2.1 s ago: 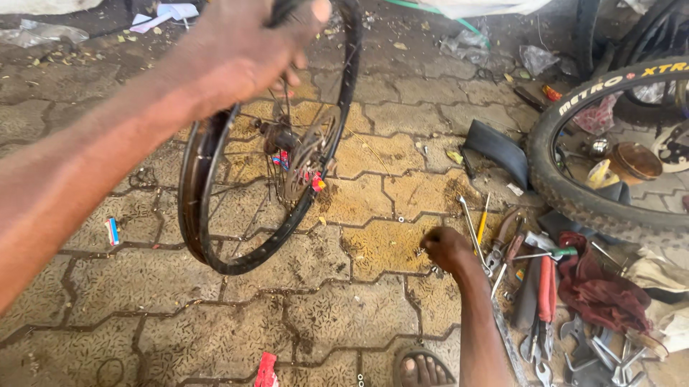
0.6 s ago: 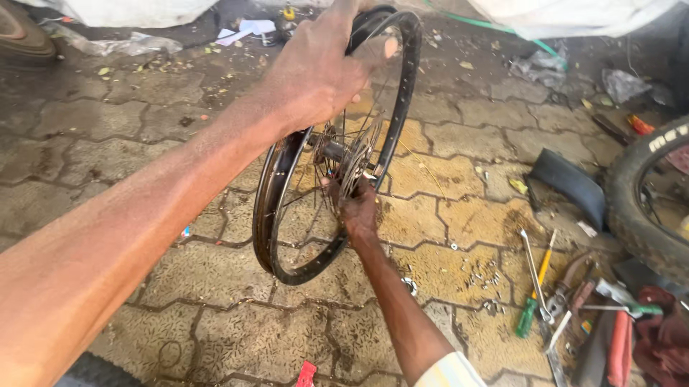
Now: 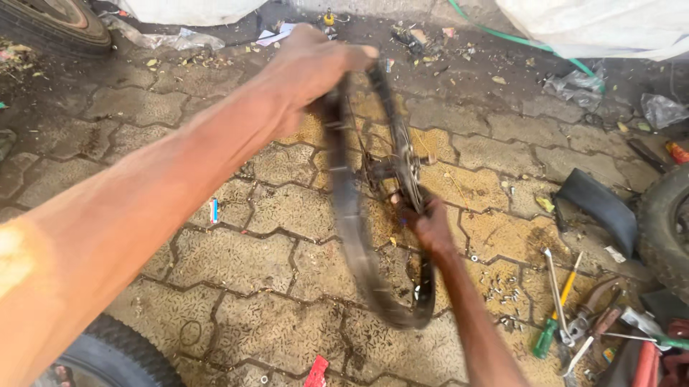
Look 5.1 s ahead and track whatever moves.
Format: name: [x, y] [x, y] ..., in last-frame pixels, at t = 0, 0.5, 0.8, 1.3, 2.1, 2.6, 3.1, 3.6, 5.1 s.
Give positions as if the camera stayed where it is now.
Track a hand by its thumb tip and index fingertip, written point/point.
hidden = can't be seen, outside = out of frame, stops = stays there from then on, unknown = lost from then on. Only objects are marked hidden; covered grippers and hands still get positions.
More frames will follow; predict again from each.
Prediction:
black bicycle wheel rim: [377, 188] [398, 183] [407, 189] [413, 179] [325, 154] [318, 204] [341, 219] stops
wheel hub with brake disc and spokes: [396, 167] [405, 168] [413, 175] [359, 217] [308, 150] [419, 160] [452, 96] [520, 78] [493, 144]
left hand: [367, 64]/[354, 69] [408, 59]/[416, 66] [442, 79]/[449, 80] [440, 52]/[451, 69] [310, 31]/[325, 49] [258, 153]/[245, 164] [385, 197]/[377, 173] [524, 161]/[481, 145] [401, 116]/[423, 117]
right hand: [405, 206]/[400, 193] [403, 214]/[394, 205] [408, 215]/[417, 200] [345, 246]/[350, 248] [352, 172]/[357, 181] [472, 185]/[468, 176] [537, 110]/[544, 61] [609, 92]/[617, 68] [595, 133]/[616, 117]

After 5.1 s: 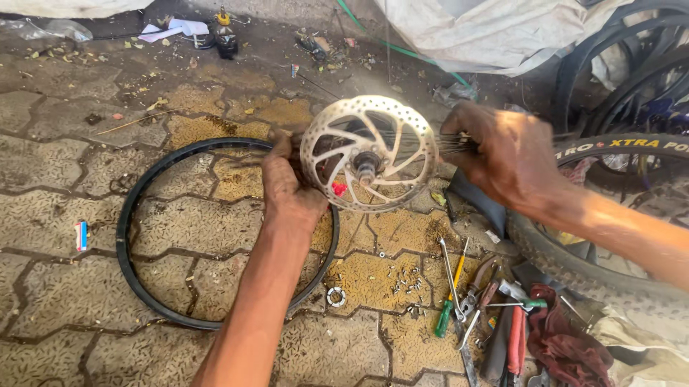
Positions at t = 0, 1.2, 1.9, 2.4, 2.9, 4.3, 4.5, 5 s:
black bicycle wheel rim: [227, 233] [227, 233] [227, 233] [227, 233] [227, 233] [227, 233] [242, 232] [251, 187]
wheel hub with brake disc and spokes: [367, 154] [358, 184] [396, 209] [334, 231] [377, 190] [430, 161] [433, 167] [435, 175]
left hand: [279, 125]/[301, 126] [399, 96]/[386, 126] [442, 65]/[428, 103] [282, 123]/[306, 139] [328, 132]/[330, 137] [366, 172]/[361, 182] [355, 207]/[344, 194] [347, 182]/[331, 175]
right hand: [447, 143]/[461, 130] [468, 260]/[435, 244] [372, 225]/[358, 208] [345, 317]/[323, 281] [412, 240]/[407, 207] [449, 215]/[445, 193] [453, 220]/[448, 200] [426, 233]/[425, 223]

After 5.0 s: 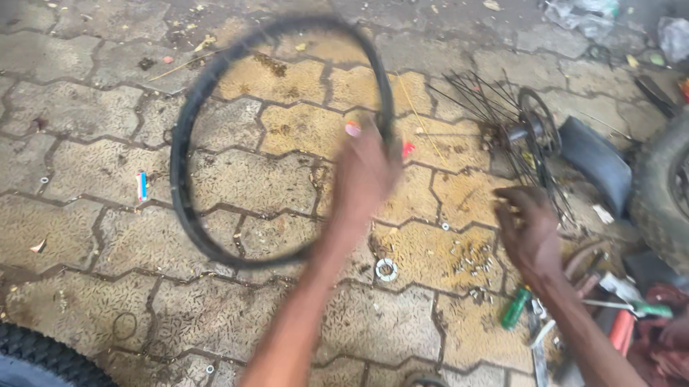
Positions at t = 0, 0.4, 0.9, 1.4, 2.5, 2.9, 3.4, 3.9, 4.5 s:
black bicycle wheel rim: [283, 142] [304, 96] [382, 94] [395, 70] [345, 72] [341, 65] [358, 83] [397, 76] [228, 90]
pink and red wrapper: [377, 140] [377, 140] [377, 140] [377, 140] [377, 140] [378, 146] [378, 10] stops
round silver spoke wrench: [385, 269] [383, 274] [421, 325] outside stops
left hand: [396, 142]/[378, 130] outside/[273, 7] outside/[426, 25] outside [314, 66]/[306, 57] [291, 81]/[285, 54] [429, 77]/[391, 47] [452, 120]/[427, 116] [179, 54]/[171, 56]
right hand: [499, 205]/[500, 192] [382, 287]/[381, 260] [414, 300]/[414, 283] [403, 262]/[394, 250] [424, 299]/[430, 281] [383, 177]/[381, 168] [359, 252]/[366, 198] [366, 237]/[358, 212] [354, 63]/[343, 47]

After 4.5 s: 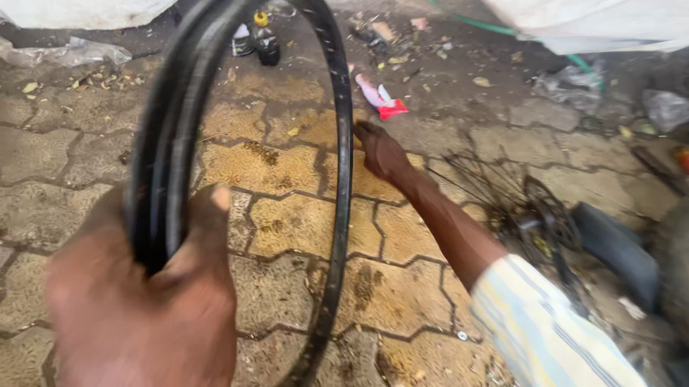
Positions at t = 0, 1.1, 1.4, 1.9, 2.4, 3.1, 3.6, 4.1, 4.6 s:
black bicycle wheel rim: [242, 193] [406, 178] [450, 210] [438, 238] [463, 244] [422, 194] [399, 192] [413, 189] [429, 172]
left hand: [201, 209]/[190, 205] [432, 212]/[422, 183] [511, 237]/[469, 230] [533, 277]/[472, 267] [365, 296]/[488, 258] [485, 328]/[443, 291] [456, 250]/[408, 211] [467, 296]/[430, 265] [469, 308]/[437, 294]
right hand: [368, 144]/[355, 129] [518, 384]/[514, 380] [484, 368]/[475, 354] [400, 379]/[396, 348] [429, 352]/[395, 340] [400, 317]/[377, 312] [396, 327]/[381, 319] [404, 326]/[393, 319] [414, 316]/[397, 310]

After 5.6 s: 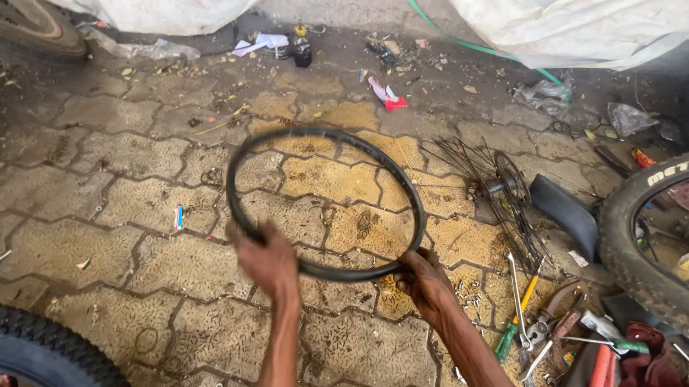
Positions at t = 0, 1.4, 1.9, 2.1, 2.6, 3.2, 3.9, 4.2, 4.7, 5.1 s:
black bicycle wheel rim: [326, 203] [329, 218] [319, 243] [320, 244] [319, 243] [312, 210] [318, 193] [322, 199] [322, 189] [324, 181]
left hand: [269, 222]/[242, 214] [249, 239]/[233, 229] [234, 236]/[220, 222] [227, 237]/[222, 220] [251, 180]/[241, 182] [255, 166]/[247, 150] [255, 179]/[252, 157] [283, 166]/[289, 152] [326, 152]/[320, 143] [326, 149]/[323, 140]
right hand: [402, 260]/[409, 252] [408, 244]/[426, 235] [410, 256]/[426, 249] [414, 250]/[419, 242] [404, 195]/[410, 200] [363, 164]/[369, 152] [370, 170]/[366, 155] [348, 163]/[350, 159] [332, 151]/[332, 147] [353, 146]/[341, 135]

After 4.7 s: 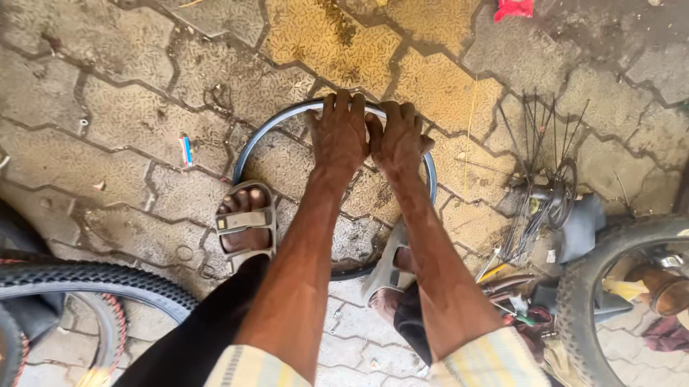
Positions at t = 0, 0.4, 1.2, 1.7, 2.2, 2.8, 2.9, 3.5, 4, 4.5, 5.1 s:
black bicycle wheel rim: [335, 189] [337, 209] [318, 232] [330, 231] [343, 257] [393, 330] [391, 325] [420, 254] [416, 296] [386, 297] [352, 290]
left hand: [359, 128]/[358, 101] [358, 147]/[360, 121] [322, 282]/[312, 256] [249, 234]/[244, 200] [274, 212]/[268, 199] [372, 340]/[390, 320] [374, 334]/[387, 314] [394, 323]/[385, 278] [406, 374]/[407, 356] outside/[382, 386] [360, 386]/[344, 370]
right hand: [369, 121]/[373, 107] [394, 159]/[388, 125] [435, 207]/[428, 189] [453, 284]/[454, 278] [429, 293]/[433, 285] [373, 369]/[408, 367] [368, 366]/[404, 361] [367, 285]/[374, 265] [351, 291]/[370, 270] [347, 287]/[359, 268] [346, 283]/[355, 269]

